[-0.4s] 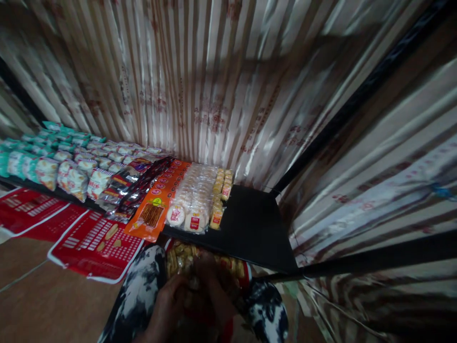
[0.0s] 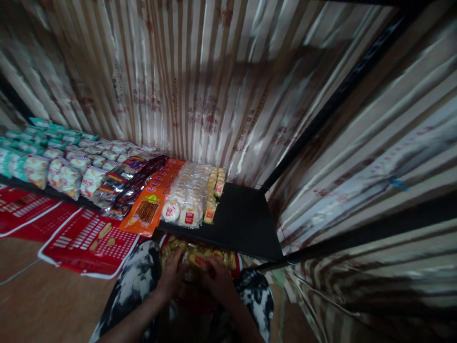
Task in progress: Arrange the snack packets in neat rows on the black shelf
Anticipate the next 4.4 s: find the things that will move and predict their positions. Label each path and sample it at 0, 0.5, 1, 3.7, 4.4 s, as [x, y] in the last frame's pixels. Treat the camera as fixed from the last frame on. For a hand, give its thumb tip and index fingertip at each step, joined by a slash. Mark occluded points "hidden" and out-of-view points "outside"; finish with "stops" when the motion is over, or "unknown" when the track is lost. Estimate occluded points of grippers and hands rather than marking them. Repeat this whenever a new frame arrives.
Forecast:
small yellow snack packet with red label: [199, 261] [199, 259] [211, 253] [219, 192] [219, 192]
left hand: [186, 263]/[186, 251] [196, 268]/[188, 259] [210, 262]/[201, 258] unknown
right hand: [207, 273]/[201, 262] [210, 269]/[212, 253] [219, 256]/[223, 245] [221, 246]/[218, 239] [194, 275]/[189, 268]

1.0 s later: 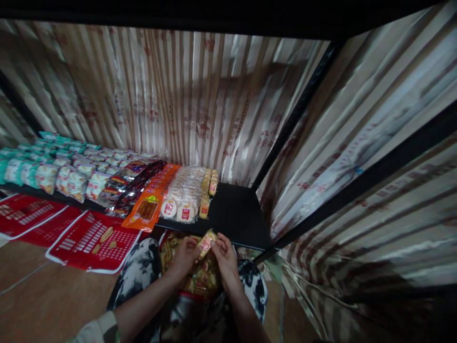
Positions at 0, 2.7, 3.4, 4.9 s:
small yellow snack packet with red label: [206, 244] [213, 191] stops
right hand: [212, 243]/[217, 236] [214, 236]/[212, 231] [192, 267]/[188, 262] [210, 250]/[207, 246]

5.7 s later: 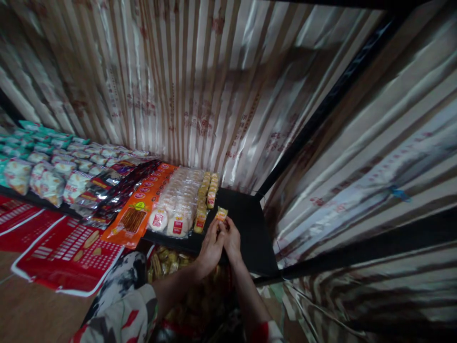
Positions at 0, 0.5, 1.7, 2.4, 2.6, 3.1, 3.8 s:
small yellow snack packet with red label: [221, 216] [211, 203] stops
left hand: [223, 233]/[220, 221] [219, 219]/[214, 209] [221, 232]/[218, 220] [161, 270]/[163, 255] [159, 266]/[160, 255] [165, 271]/[162, 260] [175, 285]/[185, 277]
right hand: [221, 222]/[222, 216] [213, 209]/[214, 201] [218, 219]/[220, 212] [170, 275]/[164, 265] [160, 264]/[154, 262] [171, 275]/[164, 269] [189, 290]/[181, 265]

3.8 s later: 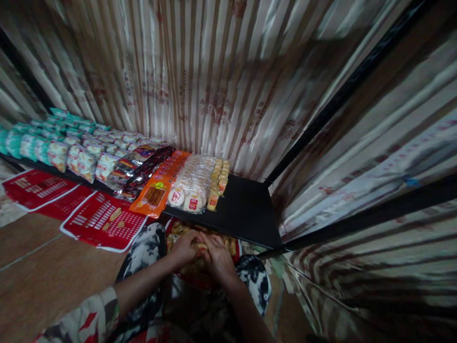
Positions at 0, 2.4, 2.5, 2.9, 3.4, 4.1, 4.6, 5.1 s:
small yellow snack packet with red label: [202, 246] [222, 193] stops
left hand: [193, 248]/[201, 243] [229, 208]/[229, 199] [229, 208]/[229, 200] [225, 211]/[226, 206] [224, 216]/[226, 208] [223, 221]/[224, 210] stops
right hand: [205, 251]/[198, 233] [225, 199]/[226, 191] [226, 197]/[227, 191] [233, 187]/[224, 182] [236, 183]/[228, 177] [234, 175]/[229, 172] unknown

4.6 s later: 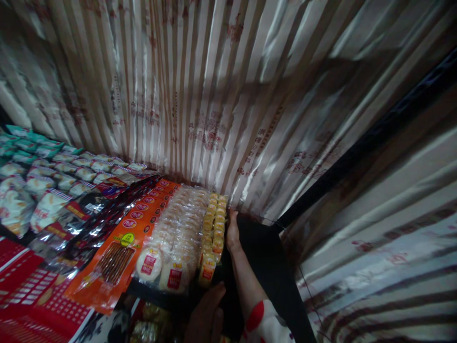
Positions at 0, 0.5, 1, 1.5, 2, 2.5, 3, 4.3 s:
small yellow snack packet with red label: hidden hidden hidden hidden hidden outside outside [255, 259]
left hand: [221, 312]/[226, 291] [219, 314]/[224, 291] outside [154, 324]/[163, 305] [158, 331]/[163, 310] outside/[178, 341] outside [249, 277]/[247, 264]

